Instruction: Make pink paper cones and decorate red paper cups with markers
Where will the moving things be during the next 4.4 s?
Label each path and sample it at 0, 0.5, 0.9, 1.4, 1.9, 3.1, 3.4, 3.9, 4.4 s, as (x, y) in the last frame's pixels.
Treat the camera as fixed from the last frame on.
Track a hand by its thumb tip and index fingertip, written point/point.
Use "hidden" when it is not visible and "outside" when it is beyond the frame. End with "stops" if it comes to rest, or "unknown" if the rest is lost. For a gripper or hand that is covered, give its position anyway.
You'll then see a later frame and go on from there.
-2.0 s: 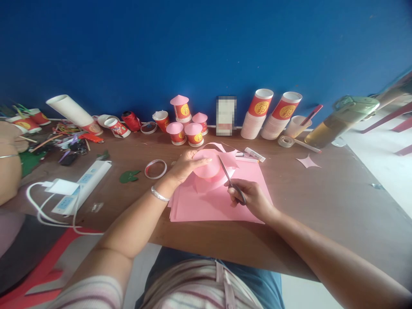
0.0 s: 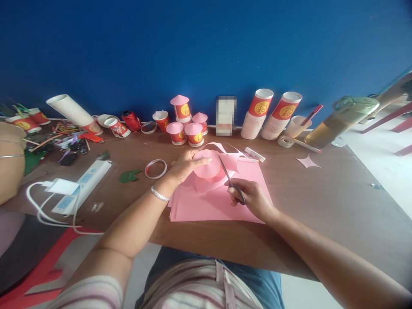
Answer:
pink paper sheet with circular cutouts: (228, 166) (229, 165) (228, 166) (231, 168) (231, 168) (231, 168) (232, 168) (225, 165) (220, 174)
left hand: (211, 160)/(215, 156) (212, 159)/(216, 152) (212, 157)/(216, 153) (212, 162)/(216, 155) (212, 163)/(215, 158) (212, 163)/(215, 157) (212, 163)/(216, 158) (208, 154)/(213, 150) (208, 154)/(210, 148)
right hand: (226, 187)/(228, 192) (226, 187)/(227, 193) (227, 186)/(227, 190) (225, 189)/(227, 190) (226, 188)/(225, 189) (226, 188)/(226, 189) (225, 188)/(224, 188) (229, 191)/(227, 192) (230, 196)/(230, 190)

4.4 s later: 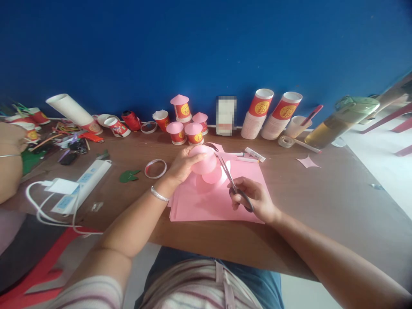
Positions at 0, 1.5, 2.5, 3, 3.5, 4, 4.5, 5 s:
pink paper circle: (203, 160) (210, 171) stops
pink paper sheet with circular cutouts: (220, 173) (229, 168) stops
left hand: (208, 153)/(211, 148) (215, 169)/(211, 167) (215, 168)/(218, 165) (218, 169)/(221, 165) (218, 170)/(219, 167) (217, 170)/(219, 164) (216, 169)/(212, 168) (215, 169)/(205, 169)
right hand: (230, 196)/(230, 190) (226, 190)/(231, 188) stops

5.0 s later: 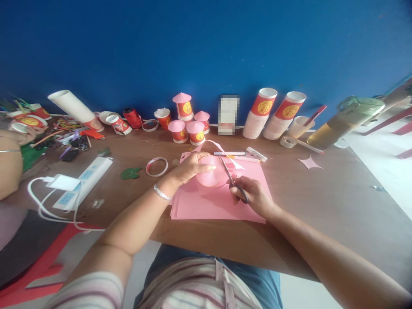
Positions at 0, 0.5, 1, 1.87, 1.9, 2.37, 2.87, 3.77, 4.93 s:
black-handled scissors: (233, 182) (233, 182) (233, 182) (233, 182) (233, 182) (233, 182) (233, 182) (241, 179) (264, 159)
pink paper circle: (210, 171) (210, 170) (209, 169) (208, 168) (208, 167) (207, 167) (207, 166) (208, 160) (208, 168)
pink paper sheet with circular cutouts: (232, 168) (232, 168) (231, 168) (229, 170) (229, 170) (225, 175) (224, 175) (224, 176) (246, 168)
left hand: (217, 168)/(207, 168) (215, 167)/(211, 165) (215, 166)/(210, 164) (214, 165)/(212, 161) (213, 165)/(211, 161) (213, 164)/(210, 162) (212, 163)/(211, 162) (212, 157)/(213, 151) (213, 165)/(215, 160)
right hand: (228, 186)/(231, 189) (229, 186)/(233, 190) (230, 185)/(232, 190) (230, 186)/(231, 191) (230, 186)/(232, 191) (230, 186)/(230, 191) (230, 186)/(231, 191) (236, 187)/(235, 181) (263, 165)/(261, 153)

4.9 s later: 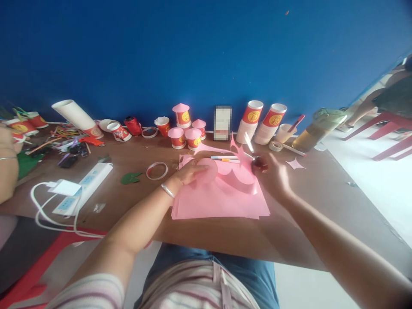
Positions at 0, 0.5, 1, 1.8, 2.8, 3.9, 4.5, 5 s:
black-handled scissors: (255, 160) hidden hidden (238, 154) (236, 157) (241, 153) (239, 155) (236, 158)
pink paper circle: (206, 170) (207, 172) (208, 172) (219, 156) (215, 157) (225, 162) (224, 161) (217, 157)
pink paper sheet with circular cutouts: (239, 169) hidden hidden (319, 182) stops
left hand: (210, 167)/(212, 163) (212, 169)/(211, 166) (212, 168)/(213, 165) (224, 152)/(223, 152) (212, 151)/(209, 157) (214, 161)/(218, 163) (210, 148)/(212, 152) (219, 156)/(215, 159)

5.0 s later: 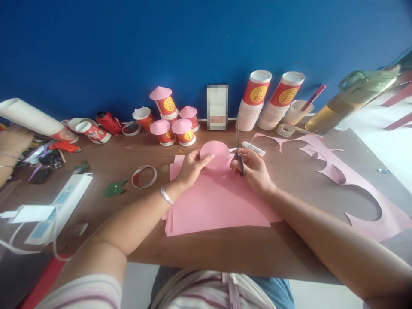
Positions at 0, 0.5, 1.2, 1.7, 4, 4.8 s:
black-handled scissors: (239, 154) (221, 165) (214, 170) (217, 169) (231, 177) (241, 182)
pink paper circle: (214, 155) (204, 148) (203, 146) (203, 147) hidden (208, 186)
left hand: (216, 155)/(212, 157) (204, 148)/(201, 153) (204, 145)/(200, 154) (204, 145)/(203, 150) unknown
right hand: (230, 161)/(235, 155) (223, 172)/(225, 164) (221, 176)/(218, 169) (225, 175)/(219, 167) (241, 170)/(230, 167) (256, 166)/(252, 170)

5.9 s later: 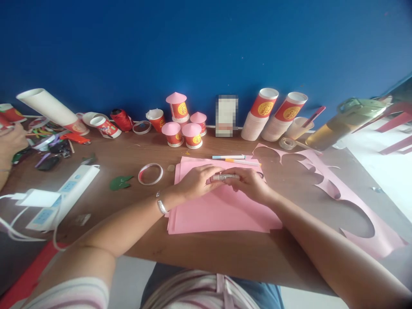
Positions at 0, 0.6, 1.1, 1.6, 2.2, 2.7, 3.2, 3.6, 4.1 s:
white glue stick: (225, 177) (235, 162) (222, 174) (222, 177) (223, 177) (223, 178) (223, 177) (223, 176) (238, 167)
left hand: (224, 183)/(226, 169) (211, 165)/(213, 160) (220, 178)/(216, 175) (221, 181)/(215, 178) (222, 182)/(215, 179) (222, 182)/(215, 179) (222, 181)/(215, 179) (222, 181)/(213, 178) (208, 185)/(206, 186)
right hand: (225, 178)/(222, 176) (242, 162)/(236, 164) (232, 173)/(233, 178) (230, 175)/(229, 182) (230, 173)/(231, 184) (231, 173)/(232, 184) (231, 173)/(231, 181) (230, 176)/(228, 179) (234, 165)/(237, 167)

